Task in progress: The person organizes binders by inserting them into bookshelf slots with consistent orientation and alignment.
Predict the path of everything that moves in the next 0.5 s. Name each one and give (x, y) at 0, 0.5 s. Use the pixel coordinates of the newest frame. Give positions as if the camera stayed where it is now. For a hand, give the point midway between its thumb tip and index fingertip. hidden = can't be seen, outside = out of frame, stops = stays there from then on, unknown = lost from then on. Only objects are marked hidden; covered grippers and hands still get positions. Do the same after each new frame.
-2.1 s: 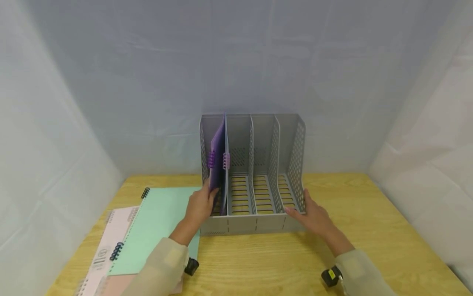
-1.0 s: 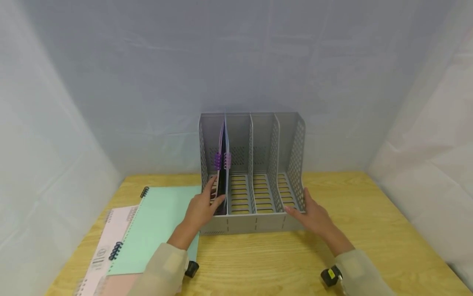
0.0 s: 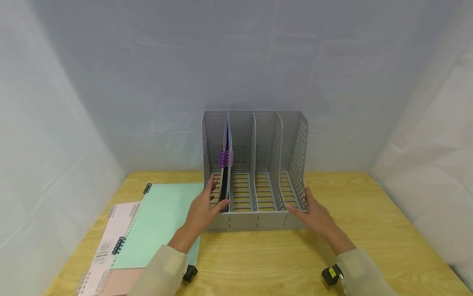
left hand: (216, 186) (202, 186)

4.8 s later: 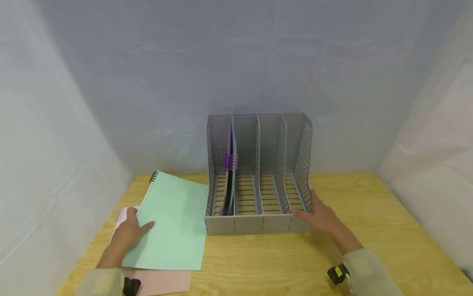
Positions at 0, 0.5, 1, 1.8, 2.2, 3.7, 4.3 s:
mint green spiral binder: (171, 223) (168, 223) (166, 227) (166, 228) (167, 229) (164, 213) (157, 206)
left hand: (142, 214) (143, 212) (145, 212) (147, 215) (146, 214) (138, 201) (132, 199)

